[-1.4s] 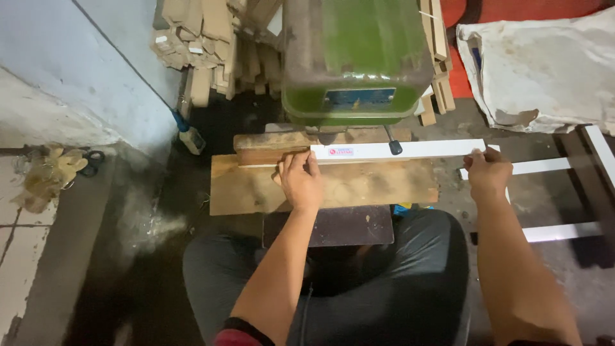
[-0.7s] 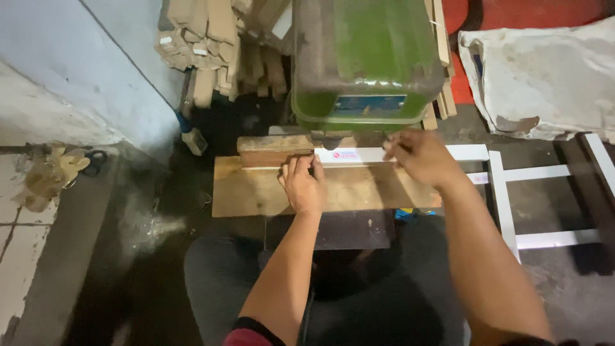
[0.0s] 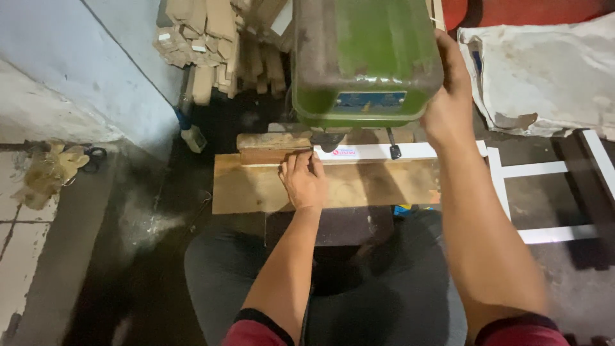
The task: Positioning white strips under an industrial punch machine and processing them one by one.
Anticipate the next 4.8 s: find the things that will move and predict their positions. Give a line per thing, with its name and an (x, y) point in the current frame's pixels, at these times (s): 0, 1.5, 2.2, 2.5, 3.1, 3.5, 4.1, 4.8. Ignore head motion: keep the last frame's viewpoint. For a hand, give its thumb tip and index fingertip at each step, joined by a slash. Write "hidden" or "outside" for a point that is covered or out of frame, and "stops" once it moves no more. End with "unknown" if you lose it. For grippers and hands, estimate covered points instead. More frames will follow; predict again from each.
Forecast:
white strip with pink logo: (400, 151) (399, 151) (402, 152) (386, 154) (290, 155) stops
left hand: (313, 156)/(313, 156) (316, 155)/(315, 164) (316, 157)/(313, 158) (296, 158)/(297, 159) (201, 164)/(196, 164) (200, 159)/(193, 161) (316, 167)/(312, 152) (315, 166)/(315, 156)
right hand: (416, 59)/(422, 34) (441, 84)/(437, 74) (460, 139)/(459, 133) (474, 158)/(476, 154) (375, 159)/(377, 154) (372, 158)/(375, 153) (385, 153)/(385, 153) (385, 69)/(376, 78)

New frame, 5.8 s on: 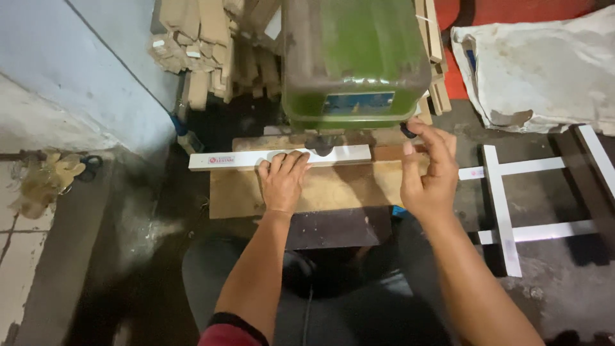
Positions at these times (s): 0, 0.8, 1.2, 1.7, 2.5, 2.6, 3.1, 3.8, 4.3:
white strip with pink logo: (281, 158) (281, 158) (280, 155) (253, 162) (245, 159) stops
machine feed lever with black knobs: (408, 130) (405, 136) (394, 145) (395, 146) (395, 146) (395, 146) (390, 139) (416, 118) (413, 130)
left hand: (311, 166)/(308, 156) (304, 168)/(309, 158) (268, 160)/(265, 153) (178, 167)/(158, 170) (241, 153)/(215, 151) (283, 158)/(268, 154) (315, 165)/(313, 154) stops
right hand: (409, 143)/(410, 127) (415, 57)/(405, 53) (394, 139)/(384, 144) (340, 165)/(340, 160) (365, 155)/(363, 155) (394, 145)/(390, 152) (379, 118)/(374, 119) (416, 130)/(423, 98) (407, 150)/(413, 129)

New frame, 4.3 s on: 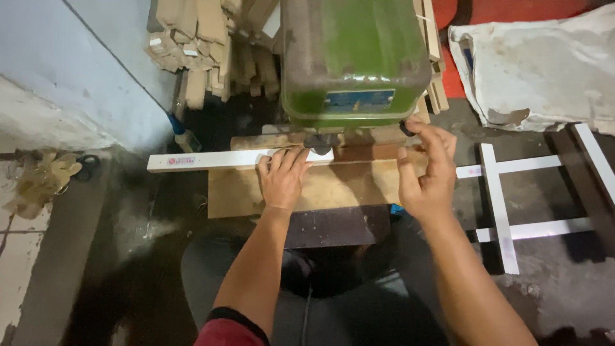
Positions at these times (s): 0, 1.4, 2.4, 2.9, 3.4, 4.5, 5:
white strip with pink logo: (241, 159) (242, 157) (370, 153) (375, 151) (374, 151) (271, 160) (260, 159)
machine feed lever with black knobs: (407, 128) (393, 144) (393, 144) (393, 144) (392, 134) (392, 146) (392, 146)
left hand: (311, 165)/(306, 151) (240, 151)/(219, 140) (306, 159)/(300, 149) (305, 155)/(305, 147) (304, 158)/(305, 149) (219, 153)/(214, 148) (311, 159)/(308, 146)
right hand: (402, 148)/(407, 127) (362, 154)/(359, 152) (456, 143)/(459, 149) (437, 135)/(440, 130) (385, 134)/(394, 143) (356, 168)/(360, 159) (335, 159)/(349, 154)

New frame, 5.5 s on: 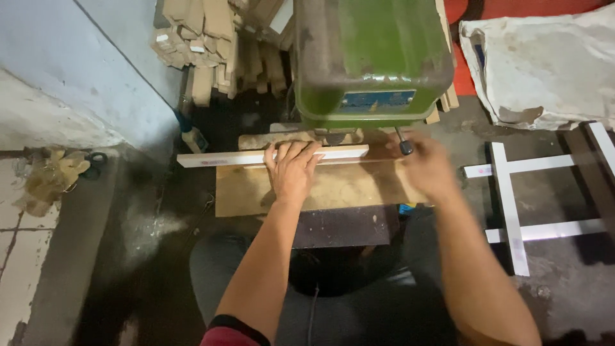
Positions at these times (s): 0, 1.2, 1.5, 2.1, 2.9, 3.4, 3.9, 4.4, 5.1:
white strip with pink logo: (273, 156) (274, 157) (277, 170) (367, 224) hidden hidden hidden hidden hidden
white strip with pink logo: (509, 207) (509, 207) (509, 207) (509, 207) (509, 207) (509, 207) (509, 207) (511, 198) (493, 195)
left hand: (320, 156)/(318, 146) (316, 156)/(321, 145) (305, 174)/(313, 169) (404, 282)/(450, 271) unknown
right hand: (394, 144)/(395, 150) (397, 161)/(388, 154) (371, 177)/(371, 171) (483, 338)/(480, 308) unknown

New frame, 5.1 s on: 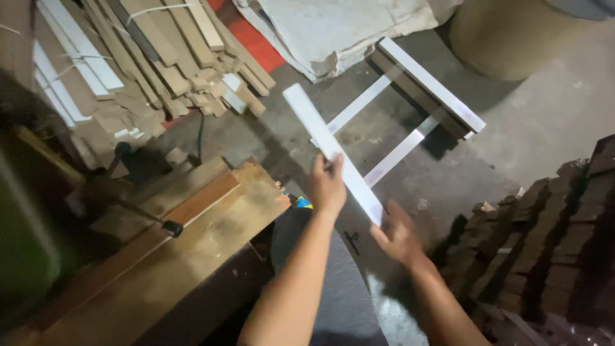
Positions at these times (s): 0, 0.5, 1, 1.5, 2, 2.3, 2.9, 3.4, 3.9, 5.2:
white strip with pink logo: (336, 159) (287, 190) (251, 222) (213, 246) (159, 231) (160, 225) (148, 233) (148, 236) (150, 234) (149, 230)
machine feed lever with black knobs: (169, 227) (169, 227) (169, 227) (169, 227) (169, 227) (169, 227) (169, 227) (173, 208) (145, 246) (122, 235)
left hand: (341, 152)/(324, 152) (294, 237)/(275, 228) outside/(150, 265) outside (25, 340)/(5, 342) (23, 336)/(12, 332) (13, 332)/outside (117, 277)/(105, 265) stops
right hand: (373, 224)/(386, 206) (341, 289)/(333, 270) outside/(198, 336) (203, 252)/(211, 258) (226, 192)/(235, 183) (232, 180)/(233, 174) (231, 172)/(233, 167) (143, 219)/(163, 232) (33, 152)/(11, 143) (121, 241)/(109, 237)

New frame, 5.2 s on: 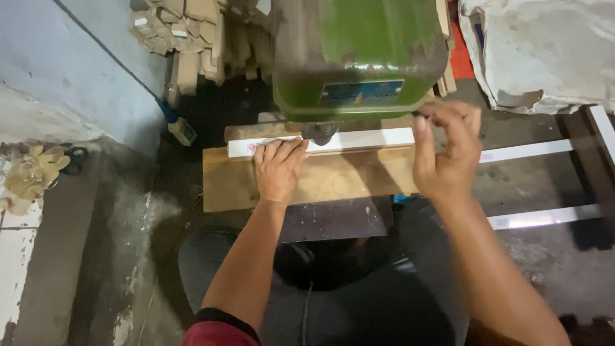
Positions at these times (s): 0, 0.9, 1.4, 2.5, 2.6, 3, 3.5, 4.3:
white strip with pink logo: (324, 141) (320, 144) (326, 143) (362, 138) stops
machine feed lever with black knobs: (421, 115) (398, 138) (398, 136) (398, 136) (397, 137) (399, 133) (384, 134) (415, 118)
left hand: (310, 155)/(307, 145) (306, 155)/(306, 144) (238, 151)/(232, 156) (316, 154)/(309, 138) (315, 155)/(311, 142) stops
right hand: (422, 118)/(418, 111) (420, 138)/(406, 144) (413, 141)/(413, 141) (439, 127)/(439, 128) (412, 133)/(406, 141) (371, 81)/(366, 83) (435, 66)/(433, 40) (417, 129)/(417, 116)

